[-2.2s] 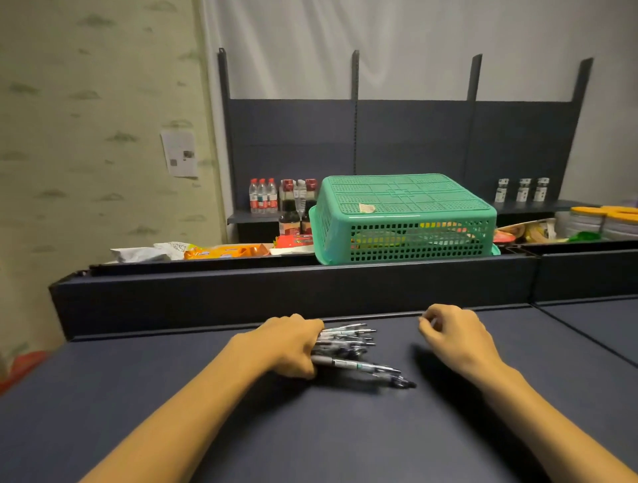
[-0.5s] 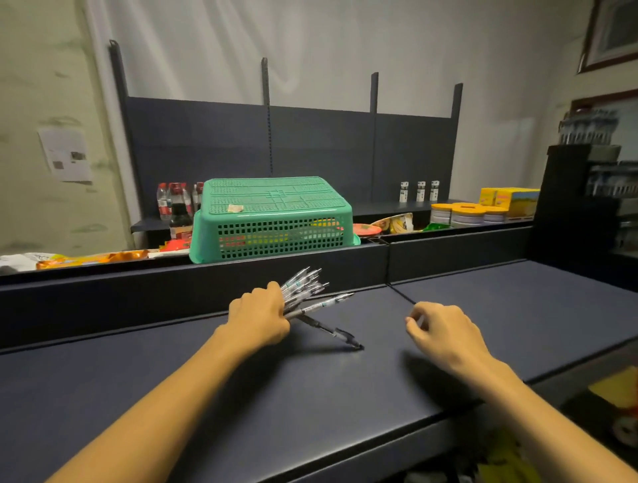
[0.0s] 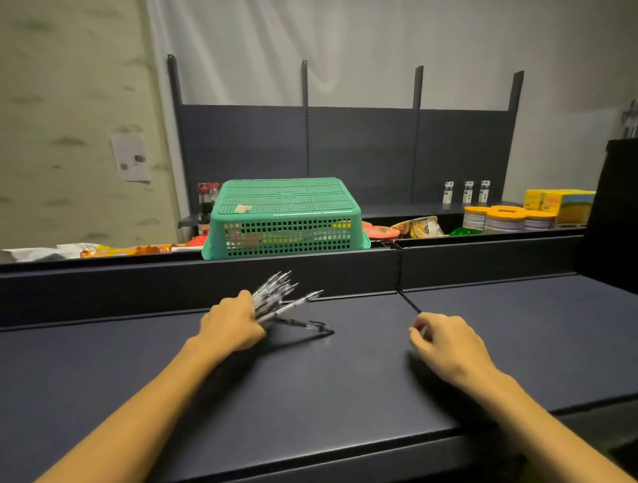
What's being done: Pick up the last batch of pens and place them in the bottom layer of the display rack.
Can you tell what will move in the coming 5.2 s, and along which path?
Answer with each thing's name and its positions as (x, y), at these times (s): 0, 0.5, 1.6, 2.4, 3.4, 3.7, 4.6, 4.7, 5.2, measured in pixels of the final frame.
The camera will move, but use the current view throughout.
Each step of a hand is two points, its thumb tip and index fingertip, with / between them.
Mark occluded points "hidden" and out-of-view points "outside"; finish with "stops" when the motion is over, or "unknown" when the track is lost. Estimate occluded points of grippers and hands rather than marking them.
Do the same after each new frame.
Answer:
bunch of black gel pens: (271, 301) (247, 263) (313, 324) (543, 310) outside outside outside stops
black gel pen: (302, 325) (291, 342) hidden hidden hidden hidden hidden hidden hidden
left hand: (256, 327)/(246, 313) (256, 283)/(243, 278) (290, 331)/(295, 313) (520, 305)/(522, 294) outside/(636, 260) outside outside stops
right hand: (413, 326)/(413, 330) (371, 302)/(371, 305) (390, 314)/(392, 317) outside outside outside outside outside outside

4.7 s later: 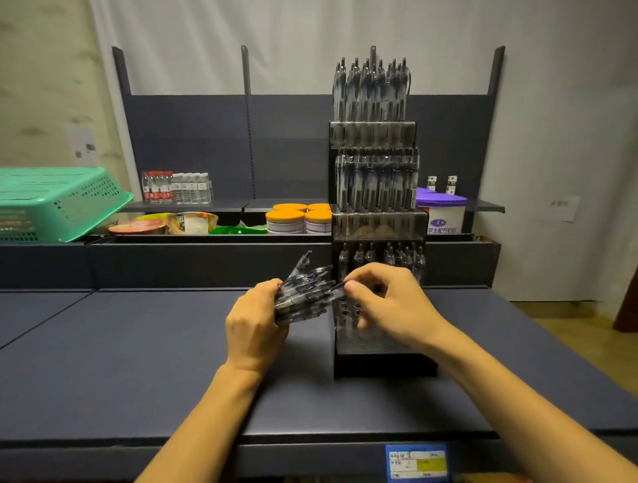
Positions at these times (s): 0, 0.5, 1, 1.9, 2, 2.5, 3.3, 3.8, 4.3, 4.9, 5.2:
bunch of black gel pens: (299, 297) (298, 299) (297, 298) (300, 305) (302, 307) (302, 311) (302, 307) (303, 308) (304, 311) (310, 316) (306, 310)
black gel pen: (317, 295) (388, 252) (389, 256) hidden hidden hidden hidden hidden hidden hidden hidden
black gel pen: hidden hidden hidden hidden (313, 292) (324, 279) (362, 270) (359, 273) hidden hidden hidden
black gel pen: hidden hidden hidden hidden hidden hidden hidden hidden (314, 294) (324, 286) (341, 264)
left hand: (280, 299)/(277, 279) (276, 300)/(278, 281) (275, 301)/(276, 280) (283, 302)/(284, 283) (284, 302)/(287, 285) (284, 306)/(288, 285) (280, 304)/(285, 283) (283, 304)/(286, 284) (281, 305)/(288, 286) (290, 308)/(297, 292) (287, 306)/(291, 287)
right hand: (348, 282)/(345, 285) (394, 217)/(393, 210) (395, 220)/(392, 218) (339, 277)/(341, 272) (336, 281)/(336, 276) (356, 253)/(353, 261) (364, 224)/(363, 232) (362, 235)/(357, 231) (336, 277)/(339, 278) (350, 266)/(343, 274) (378, 234)/(373, 243)

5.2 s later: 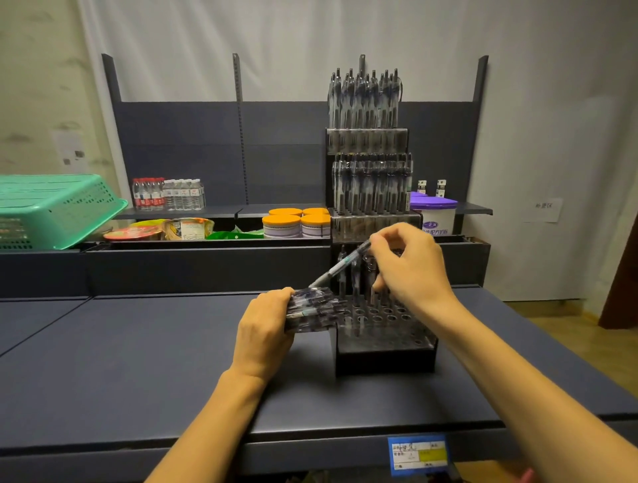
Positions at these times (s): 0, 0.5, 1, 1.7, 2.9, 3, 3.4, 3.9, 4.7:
black gel pen: (341, 265) (373, 264) (355, 259) (344, 275) hidden hidden hidden hidden hidden
black gel pen: hidden hidden hidden hidden hidden hidden hidden (318, 299) (403, 268)
left hand: (289, 307)/(293, 288) (289, 307)/(296, 293) (286, 308)/(293, 292) (291, 311)/(296, 291) (289, 305)/(293, 291) (283, 306)/(288, 288) (277, 309)/(281, 291) (284, 311)/(284, 297) (276, 311)/(283, 295)
right hand: (376, 235)/(372, 244) (382, 212)/(382, 223) (362, 207)/(363, 218) (340, 241)/(344, 236) (354, 293)/(348, 301) (355, 299)/(347, 303) (335, 301)/(330, 299) (344, 286)/(339, 291) (439, 219)/(435, 230)

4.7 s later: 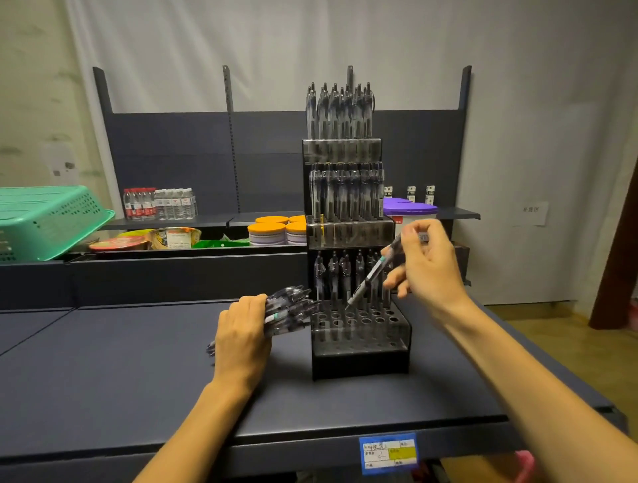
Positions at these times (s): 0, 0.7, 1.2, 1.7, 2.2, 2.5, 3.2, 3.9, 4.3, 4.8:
black gel pen: (374, 272) (399, 271) (387, 285) hidden hidden hidden hidden hidden hidden hidden
black gel pen: hidden hidden hidden hidden (294, 317) (312, 295) (391, 272) (375, 289) hidden hidden
right hand: (406, 224)/(403, 235) (408, 222)/(408, 230) (384, 248)/(390, 258) (349, 270)/(356, 277) (317, 303)/(315, 306) (344, 268)/(344, 280) (404, 221)/(404, 231) (372, 254)/(376, 260) (339, 272)/(347, 277) (313, 297)/(313, 301)

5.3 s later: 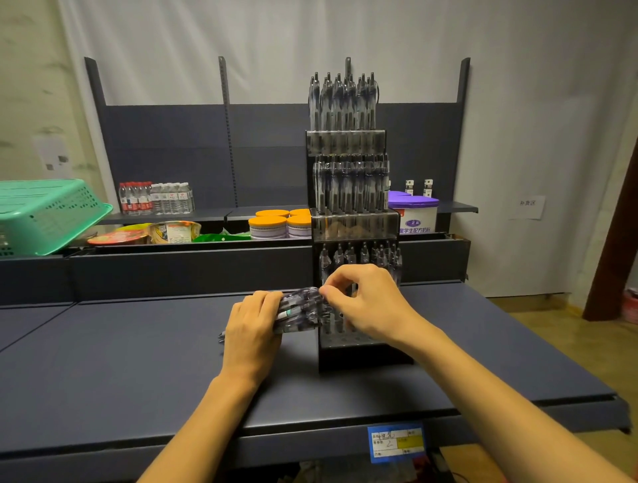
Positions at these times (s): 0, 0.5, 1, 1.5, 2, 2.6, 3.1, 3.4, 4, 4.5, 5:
black gel pen: (298, 298) (314, 275) (382, 260) (381, 261) (374, 271) hidden hidden hidden hidden hidden hidden
black gel pen: hidden hidden hidden hidden hidden hidden (300, 298) (308, 275) (370, 263) (356, 277) (355, 279)
left hand: (275, 312)/(280, 296) (266, 307)/(272, 295) (265, 312)/(274, 289) (267, 315)/(276, 289) (268, 316)/(276, 289) (269, 317)/(277, 289) (277, 312)/(280, 290) (268, 307)/(268, 280) (278, 319)/(279, 313) (269, 323)/(277, 294) (273, 321)/(284, 292)
right hand: (320, 285)/(321, 293) (352, 249)/(351, 259) (399, 208)/(397, 215) (397, 213)/(395, 219) (378, 228)/(376, 236) (350, 253)/(358, 249) (317, 285)/(317, 289) (346, 250)/(345, 259) (390, 214)/(389, 222) (356, 240)/(353, 243) (357, 250)/(355, 250)

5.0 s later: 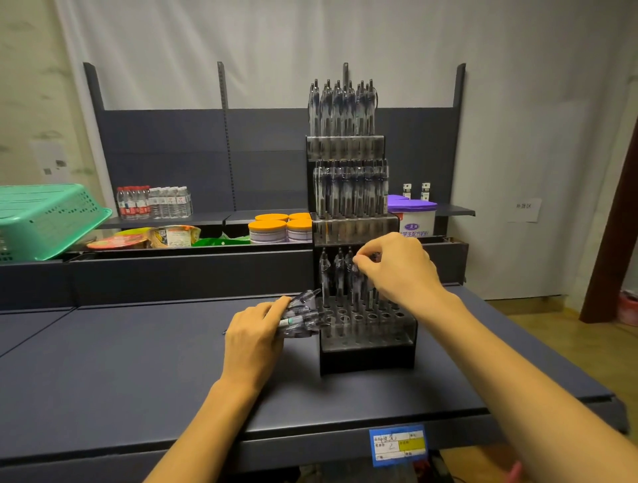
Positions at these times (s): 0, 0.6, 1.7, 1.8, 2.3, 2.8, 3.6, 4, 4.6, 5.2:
black gel pen: hidden (299, 301) (358, 266) (356, 269) (353, 274) (342, 282) hidden hidden hidden hidden
black gel pen: hidden hidden hidden hidden hidden hidden hidden (296, 310) (319, 271) (353, 264)
right hand: (357, 254)/(356, 253) (312, 289)/(314, 290) (377, 219)/(373, 225) (374, 222)/(370, 228) (367, 229)/(362, 236) (342, 242)/(335, 244) (311, 306)/(320, 311) (313, 294)/(316, 302) (357, 229)/(356, 242) (368, 214)/(369, 223)

